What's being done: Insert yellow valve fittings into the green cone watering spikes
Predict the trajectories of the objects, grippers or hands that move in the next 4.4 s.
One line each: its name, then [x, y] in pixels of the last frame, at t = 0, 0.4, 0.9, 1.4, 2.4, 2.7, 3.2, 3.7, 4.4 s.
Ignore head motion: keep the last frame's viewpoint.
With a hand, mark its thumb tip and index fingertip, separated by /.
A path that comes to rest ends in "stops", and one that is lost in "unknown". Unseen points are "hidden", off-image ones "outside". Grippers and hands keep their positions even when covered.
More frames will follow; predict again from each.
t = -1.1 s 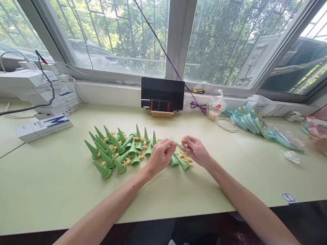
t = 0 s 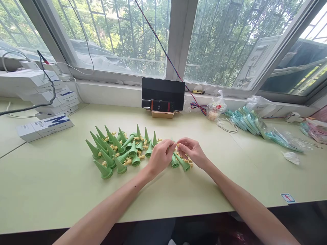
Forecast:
yellow valve fitting: [177, 145] [181, 143] [181, 143] [181, 142] [183, 139] [182, 140] [177, 141] stops
left hand: [175, 144]/[173, 152] [175, 144]/[169, 153] [172, 143]/[175, 140] [174, 148]/[175, 146] [170, 142]/[171, 142] [170, 142]/[172, 142] [171, 142]/[172, 141] [173, 142]/[172, 141] [178, 145]/[176, 141]
right hand: [179, 145]/[177, 146] [183, 140]/[181, 145] [184, 140]/[182, 145] [183, 140]/[183, 145] [186, 137]/[184, 142] [184, 139]/[183, 144] [183, 141]/[182, 143] stops

